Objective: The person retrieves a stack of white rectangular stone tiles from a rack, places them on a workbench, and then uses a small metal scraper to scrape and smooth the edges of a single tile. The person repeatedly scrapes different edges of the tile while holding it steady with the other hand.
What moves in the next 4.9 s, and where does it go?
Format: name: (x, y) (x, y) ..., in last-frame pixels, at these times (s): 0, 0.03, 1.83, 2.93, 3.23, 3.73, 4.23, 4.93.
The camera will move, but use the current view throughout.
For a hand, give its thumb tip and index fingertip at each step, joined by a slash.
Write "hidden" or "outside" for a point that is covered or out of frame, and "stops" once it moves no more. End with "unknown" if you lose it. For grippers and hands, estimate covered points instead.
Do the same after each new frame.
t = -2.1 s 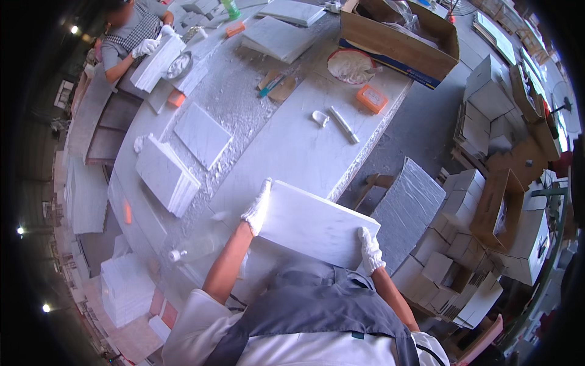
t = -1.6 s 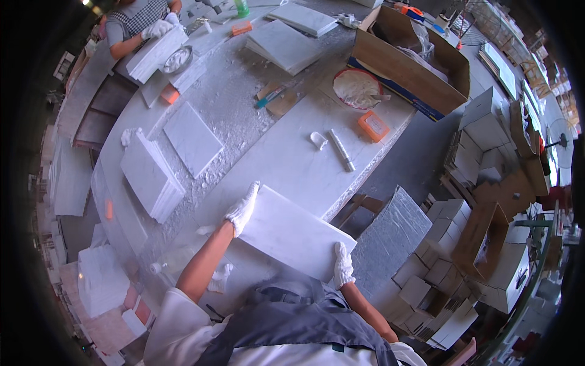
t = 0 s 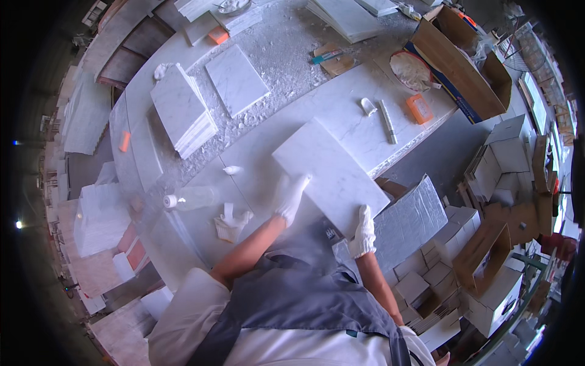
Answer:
stack of white marble tiles: (331, 176) (331, 173) (267, 276) hidden hidden hidden hidden hidden
left hand: (309, 176)/(293, 176) (310, 172)/(293, 172) (258, 330)/(260, 321) (145, 360)/(141, 357) (128, 349)/(125, 344) (130, 324)/(129, 321) (139, 318)/(143, 318) (110, 290)/(113, 292)
right hand: (365, 208)/(357, 207) (366, 203)/(358, 203) (346, 224)/(350, 214) (168, 283)/(168, 278) (162, 272)/(162, 264) (163, 270)/(168, 266) (177, 260)/(180, 256) (132, 240)/(131, 239)

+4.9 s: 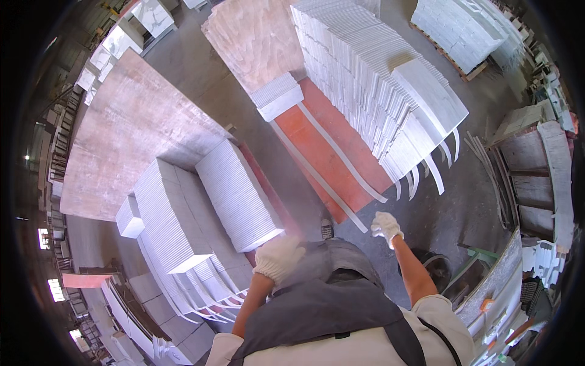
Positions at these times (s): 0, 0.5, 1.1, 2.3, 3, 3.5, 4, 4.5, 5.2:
stack of white marble tiles: (281, 102) (281, 102) (281, 102) (281, 101) (281, 105) (282, 105) (283, 105) (286, 108) (288, 112)
left hand: (301, 249)/(295, 246) (309, 229)/(303, 228) (276, 146)/(272, 148) (259, 105)/(259, 109) (260, 107)/(260, 109) (260, 107)/(259, 109) (264, 109)/(258, 112) (269, 119)/(262, 111) (270, 118)/(267, 109)
right hand: (372, 220)/(376, 223) (372, 220)/(369, 228) (332, 187)/(334, 193) (296, 94)/(306, 88) (295, 83)/(301, 86) (296, 83)/(300, 84) (295, 84)/(298, 83) (301, 96)/(296, 85) (307, 102)/(302, 94)

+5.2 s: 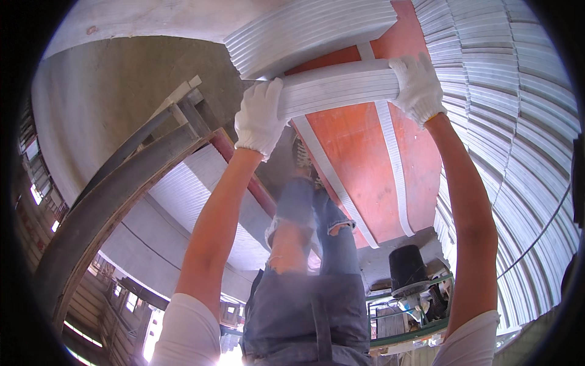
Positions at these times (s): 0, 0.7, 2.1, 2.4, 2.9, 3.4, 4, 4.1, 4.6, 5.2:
stack of white marble tiles: (336, 87) (339, 96) (328, 78) (327, 104) (315, 246) outside outside outside outside outside
left hand: (289, 113)/(279, 82) (297, 132)/(276, 102) (292, 118)/(276, 98) (289, 139)/(268, 111) (268, 270)/(256, 234) outside outside outside outside outside
right hand: (395, 91)/(394, 64) (402, 58)/(398, 51) (402, 43)/(394, 35) (404, 73)/(390, 69) (384, 223)/(376, 211) (420, 353)/(406, 337) outside/(361, 361) outside/(343, 357) outside/(326, 352) (294, 363)/(303, 353)

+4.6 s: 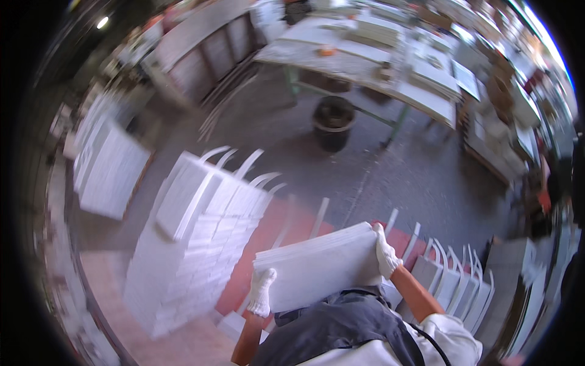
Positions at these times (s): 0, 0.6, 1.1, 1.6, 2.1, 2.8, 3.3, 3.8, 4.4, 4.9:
stack of white marble tiles: (320, 266) (390, 212) (417, 167) (427, 131) (440, 110) (441, 94) (439, 69) stops
left hand: (274, 272)/(269, 263) (365, 186)/(353, 179) (410, 129)/(399, 130) (410, 97)/(406, 104) (406, 77)/(412, 92) (400, 73)/(398, 79) (405, 52)/(411, 55) (407, 57)/(406, 60) (411, 41)/(407, 44) (411, 40)/(410, 46)
right hand: (379, 224)/(370, 241) (443, 221)/(424, 220) (456, 206)/(442, 199) (467, 159)/(451, 159) (476, 123)/(462, 127) (474, 102)/(466, 103) (464, 78)/(461, 79) (473, 72)/(462, 74) (463, 76)/(452, 76) (460, 78)/(450, 79)

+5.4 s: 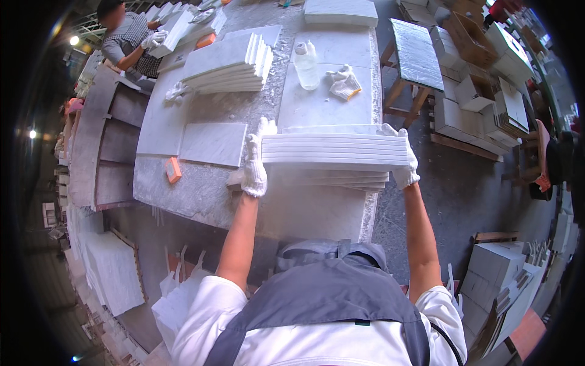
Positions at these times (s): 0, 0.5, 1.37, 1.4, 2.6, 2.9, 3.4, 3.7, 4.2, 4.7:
stack of white marble tiles: (333, 151) (332, 150) (335, 144) (335, 144) (316, 145) (313, 150) (313, 170) (308, 177) (306, 175) (345, 174)
left hand: (251, 144)/(260, 127) (256, 136)/(263, 129) (260, 131)/(268, 127) (259, 131)/(268, 127) (232, 131)/(243, 126) (229, 138)/(239, 131) (224, 165)/(244, 148) (224, 172)/(240, 160) (227, 182)/(240, 171) (280, 221)/(287, 206)
right hand: (403, 133)/(382, 128) (407, 150)/(389, 140) (372, 162)/(387, 135) (372, 161)/(386, 134) (364, 165)/(372, 142) (364, 164)/(369, 138) (363, 178)/(364, 153) (364, 181)/(364, 159) (366, 176)/(363, 147) (388, 144)/(374, 125)

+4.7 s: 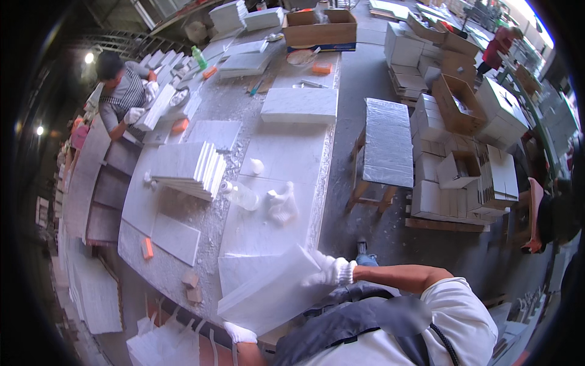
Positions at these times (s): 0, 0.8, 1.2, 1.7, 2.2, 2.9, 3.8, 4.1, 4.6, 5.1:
stack of white marble tiles: (274, 291) (354, 228) (354, 206) (330, 179) (308, 172) (306, 115) (294, 114) (293, 112) (283, 125) (286, 109)
left hand: (223, 313)/(232, 302) (283, 273)/(294, 257) (278, 236)/(291, 230) (260, 215)/(273, 210) (256, 228)/(265, 218) (252, 139)/(263, 148) (247, 102)/(246, 124) (251, 96)/(247, 118) (247, 97)/(241, 120) (245, 98)/(239, 121)
right hand: (303, 284)/(304, 254) (391, 192)/(379, 189) (387, 175)/(376, 168) (361, 150)/(354, 151) (331, 132)/(324, 130) (323, 89)/(323, 98) (323, 111)/(328, 120) (326, 120)/(320, 122) (321, 124)/(323, 133) (310, 113)/(300, 109)

